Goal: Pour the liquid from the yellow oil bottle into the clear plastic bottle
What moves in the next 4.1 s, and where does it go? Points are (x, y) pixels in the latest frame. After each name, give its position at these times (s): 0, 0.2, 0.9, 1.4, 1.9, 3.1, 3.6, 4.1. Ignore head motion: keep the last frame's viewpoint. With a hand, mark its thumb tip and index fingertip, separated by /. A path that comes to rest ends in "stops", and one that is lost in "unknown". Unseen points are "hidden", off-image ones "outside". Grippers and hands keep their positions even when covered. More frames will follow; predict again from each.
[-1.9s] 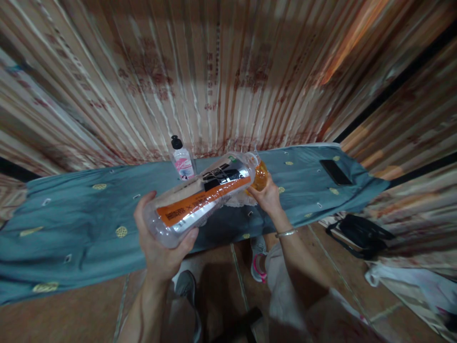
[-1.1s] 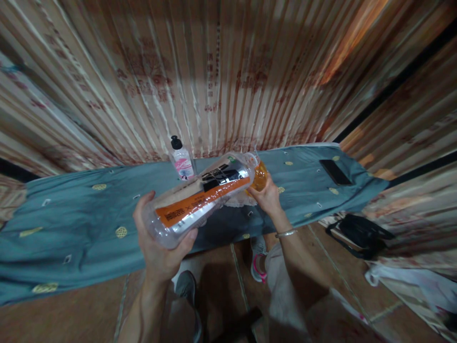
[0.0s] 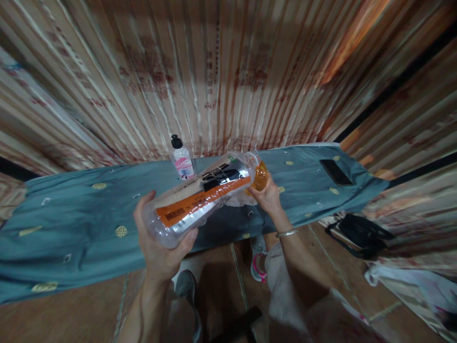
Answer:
left hand: (195, 225)/(157, 191) (195, 225)/(157, 191) (195, 226)/(156, 192) (194, 225)/(155, 191) (196, 227)/(155, 191) (193, 228)/(143, 188) (193, 226)/(149, 190) (194, 226)/(154, 190)

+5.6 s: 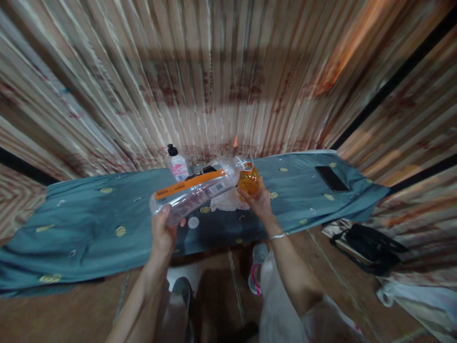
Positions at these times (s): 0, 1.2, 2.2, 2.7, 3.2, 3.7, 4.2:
large clear plastic bottle with orange label: (196, 191) (183, 194) (177, 196) (176, 196) (169, 199) (187, 197) (188, 194)
small yellow-orange bottle: (248, 180) (244, 181) (239, 181) (238, 180) (236, 180) (245, 175) (245, 181)
left hand: (167, 203)/(172, 197) (154, 206)/(160, 201) (148, 207)/(152, 199) (146, 209)/(149, 199) (142, 210)/(139, 195) (159, 210)/(161, 207) (162, 206)/(169, 203)
right hand: (238, 189)/(251, 177) (234, 189)/(247, 176) (231, 190)/(244, 176) (230, 190)/(240, 178) (229, 191)/(237, 180) (233, 186)/(245, 177) (235, 188)/(244, 177)

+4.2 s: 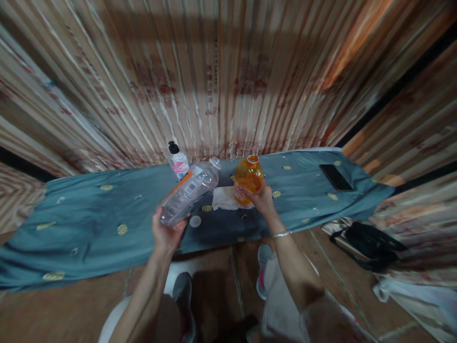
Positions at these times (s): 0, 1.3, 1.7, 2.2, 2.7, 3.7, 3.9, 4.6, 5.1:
large clear plastic bottle with orange label: (190, 192) (184, 185) (181, 187) (176, 185) (171, 185) (164, 187) stops
small yellow-orange bottle: (248, 180) (237, 177) stops
left hand: (164, 206)/(170, 201) (155, 195)/(160, 192) (153, 197)/(155, 195) (150, 194)/(149, 189) (145, 193)/(133, 171) (145, 196)/(122, 165) (146, 196)/(123, 165) (146, 197)/(123, 164) (148, 196)/(127, 163)
right hand: (238, 186)/(247, 176) (227, 187)/(236, 174) (225, 188)/(235, 175) stops

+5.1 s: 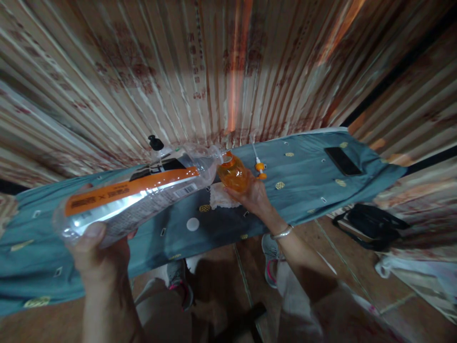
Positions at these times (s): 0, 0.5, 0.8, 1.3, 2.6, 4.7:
left hand: (115, 215)/(82, 172) (114, 218)/(85, 173) (113, 218)/(85, 174) (113, 222)/(85, 173) (114, 218)/(90, 178) (116, 214)/(98, 173)

